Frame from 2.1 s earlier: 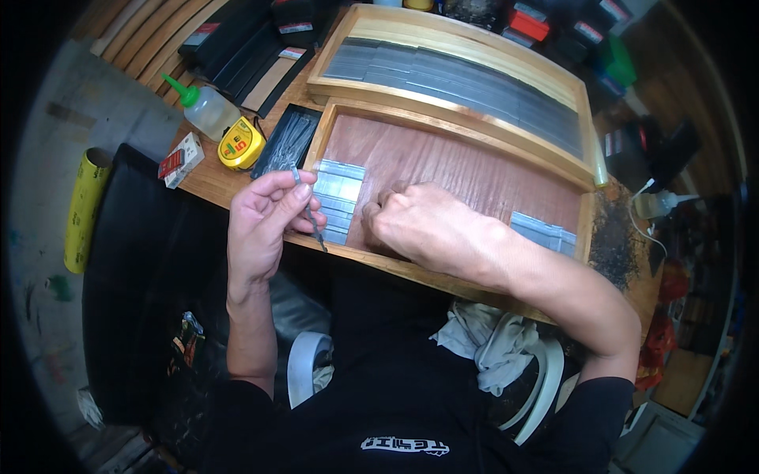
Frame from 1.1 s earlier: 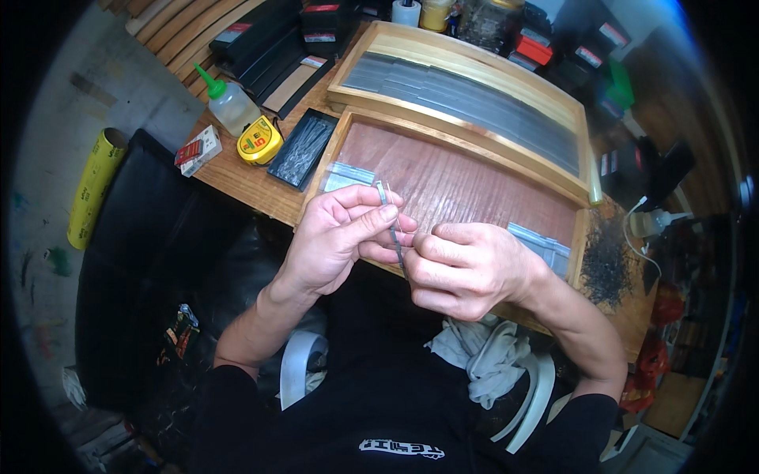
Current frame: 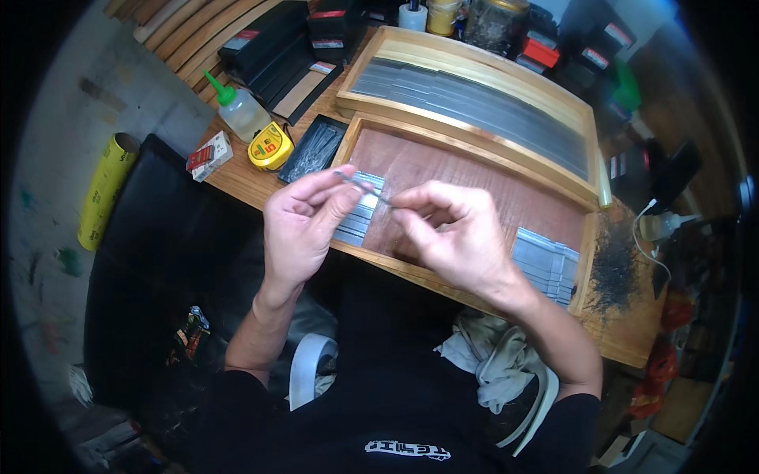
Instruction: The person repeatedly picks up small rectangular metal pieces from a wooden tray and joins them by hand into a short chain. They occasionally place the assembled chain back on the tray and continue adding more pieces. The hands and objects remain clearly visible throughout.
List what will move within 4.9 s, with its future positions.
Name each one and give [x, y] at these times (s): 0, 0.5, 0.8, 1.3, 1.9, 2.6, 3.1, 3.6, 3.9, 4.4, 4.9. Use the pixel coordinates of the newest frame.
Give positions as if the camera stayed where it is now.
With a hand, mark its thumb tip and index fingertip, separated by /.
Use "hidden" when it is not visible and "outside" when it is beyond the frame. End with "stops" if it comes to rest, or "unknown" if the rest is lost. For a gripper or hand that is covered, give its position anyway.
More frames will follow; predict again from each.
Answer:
thin grey strip of metal pins: [365, 190] [396, 223] [393, 229] [389, 223] [379, 227] [436, 328] [456, 336] hidden hidden hidden hidden
wide silver strip of metal pins: [362, 211] [362, 211] [362, 211] [362, 211] [351, 213] [428, 339] [449, 339] [451, 340] [453, 351] [468, 349] [469, 343]
left hand: [349, 191]/[348, 166] [356, 231]/[357, 187] [355, 230]/[358, 188] [345, 218]/[354, 183] [367, 206]/[370, 168] [432, 330]/[438, 315] [452, 324]/[458, 319] [457, 326]/[461, 319] [463, 340]/[468, 333] [483, 344]/[486, 340] [480, 344]/[483, 338]
right hand: [401, 219]/[394, 210] [427, 233]/[419, 232] [422, 234]/[413, 234] [409, 228]/[404, 227] [415, 237]/[404, 234] [454, 350]/[455, 341] [467, 362]/[471, 351] [463, 364]/[469, 355] [457, 389]/[460, 377] [444, 389]/[449, 378] [449, 380]/[453, 370]

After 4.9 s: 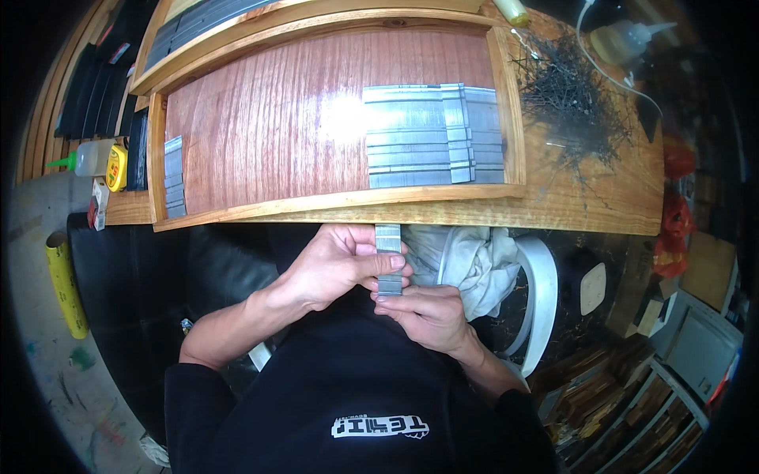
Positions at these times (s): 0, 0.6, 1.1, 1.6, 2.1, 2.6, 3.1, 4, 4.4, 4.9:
wide silver strip of metal pins: [389, 261] [378, 289] [377, 291] [386, 298] [377, 266] [391, 270] [412, 302] [385, 271] [377, 291] [382, 288]
white cloth rag: [465, 263] [465, 263] [465, 263] [465, 263] [465, 263] [452, 267] [451, 264] [485, 270] stops
left hand: [398, 259]/[406, 249] [388, 289]/[399, 254] [386, 289]/[397, 258] [395, 298]/[404, 292] [388, 256]/[397, 253] [400, 264]/[402, 261] [423, 294]/[427, 282] [393, 265]/[403, 258] [375, 273]/[388, 264] [388, 287]/[398, 280]
right hand: [384, 313]/[381, 301] [538, 268]/[479, 255] [536, 262]/[480, 261] [388, 264]/[384, 263] [380, 239]/[374, 244] [465, 228]/[486, 215] [413, 292]/[412, 249] [391, 255]/[383, 247] [376, 294]/[368, 274] [378, 271]/[377, 255]

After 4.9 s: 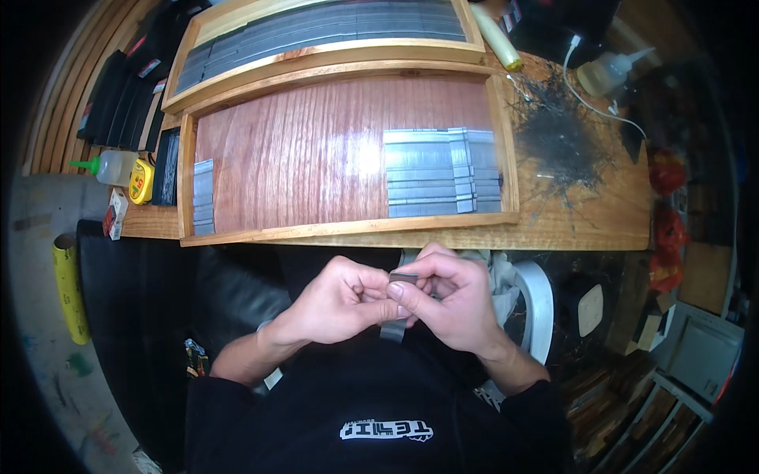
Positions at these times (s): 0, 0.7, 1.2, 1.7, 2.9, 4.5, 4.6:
wide silver strip of metal pins: [397, 303] [385, 286] [374, 297] [375, 295] [381, 296] [398, 274] [398, 278]
left hand: [403, 302]/[411, 296] [394, 280]/[400, 279] [383, 298]/[384, 296] [384, 301]/[385, 296] [390, 303]/[396, 291] [400, 269]/[416, 253] [404, 282]/[417, 267]
right hand: [395, 288]/[394, 274] [384, 267]/[380, 270] [377, 301]/[374, 289] [378, 302]/[376, 287] [385, 303]/[387, 293] [400, 279]/[403, 264] [400, 285]/[404, 270]

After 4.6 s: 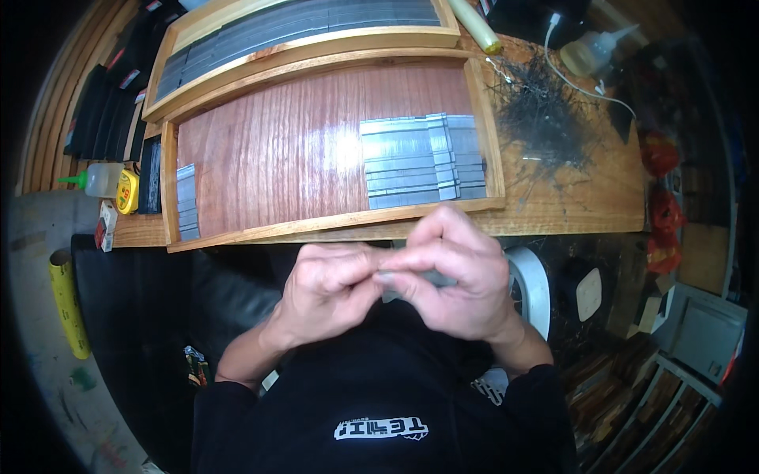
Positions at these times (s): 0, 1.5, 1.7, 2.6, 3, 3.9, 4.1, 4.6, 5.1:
wide silver strip of metal pins: [382, 273] [357, 295] [357, 296] [368, 298] stops
left hand: [388, 276]/[401, 261] [369, 298]/[371, 293] [367, 301]/[371, 296] [376, 307]/[378, 298] [372, 304]/[375, 301] [374, 306]/[377, 301] [375, 306]/[374, 304] [375, 307]/[375, 303] [376, 306]/[379, 297]
right hand: [383, 280]/[385, 265] [362, 300]/[358, 290] [362, 301]/[359, 290] [373, 307]/[369, 291] stops

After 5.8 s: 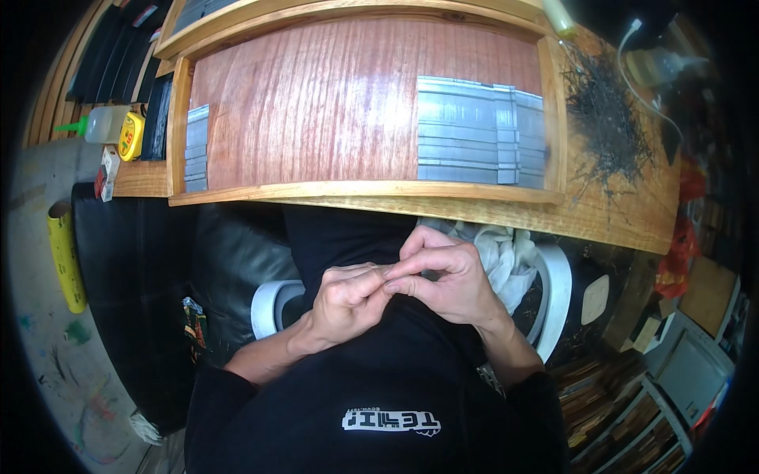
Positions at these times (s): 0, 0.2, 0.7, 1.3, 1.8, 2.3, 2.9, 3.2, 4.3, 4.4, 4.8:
thin grey strip of metal pins: hidden hidden hidden hidden hidden hidden hidden [420, 253] [444, 277] [423, 280] hidden
wide silver strip of metal pins: [388, 281] [388, 281] [388, 281] [390, 280] [392, 278] [395, 277] [445, 272] [480, 268] [477, 292] [444, 288] [407, 275]
left hand: [398, 283]/[403, 271] [396, 283]/[404, 269] [396, 284]/[405, 273] [399, 284]/[408, 271] [405, 285]/[408, 271] [406, 284]/[412, 266] [413, 270]/[424, 252] [444, 270]/[455, 249] [467, 284]/[461, 285] [443, 286]/[446, 282] [414, 271]/[419, 268]
right hand: [390, 286]/[388, 273] [390, 286]/[387, 275] [391, 286]/[391, 275] [394, 284]/[396, 275] [397, 282]/[396, 274] [401, 280]/[404, 270] [628, 229]/[633, 221] [490, 246]/[493, 238] [488, 268]/[485, 261] [452, 261]/[448, 255] [409, 264]/[416, 247]

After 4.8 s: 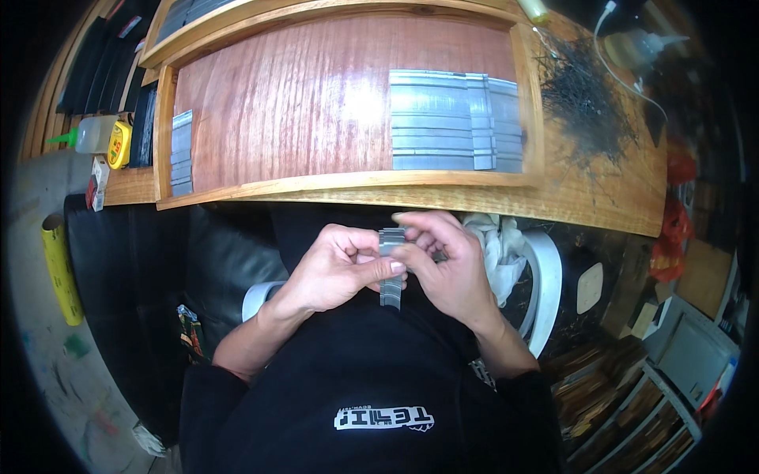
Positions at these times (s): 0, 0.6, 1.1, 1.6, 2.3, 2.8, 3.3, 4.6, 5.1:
thin grey strip of metal pins: hidden hidden hidden hidden hidden hidden [431, 275] [416, 248] [410, 257]
wide silver strip of metal pins: [391, 268] [382, 245] [409, 253] [415, 244] [403, 245] [391, 272] [387, 273] [385, 283] [389, 285]
left hand: [399, 264]/[404, 260] [389, 246]/[396, 227] [408, 273]/[420, 232] [392, 216]/[413, 210] [416, 246]/[422, 239] [403, 269]/[415, 261] [400, 270]/[410, 241] [397, 282]/[409, 245] [402, 283]/[413, 253]
right hand: [393, 257]/[399, 239] [396, 303]/[387, 292] [402, 300]/[394, 294] [403, 288]/[399, 283] [393, 295]/[388, 287] [409, 254]/[407, 253] [429, 244]/[427, 240] [423, 255]/[423, 247] [415, 258]/[420, 251]

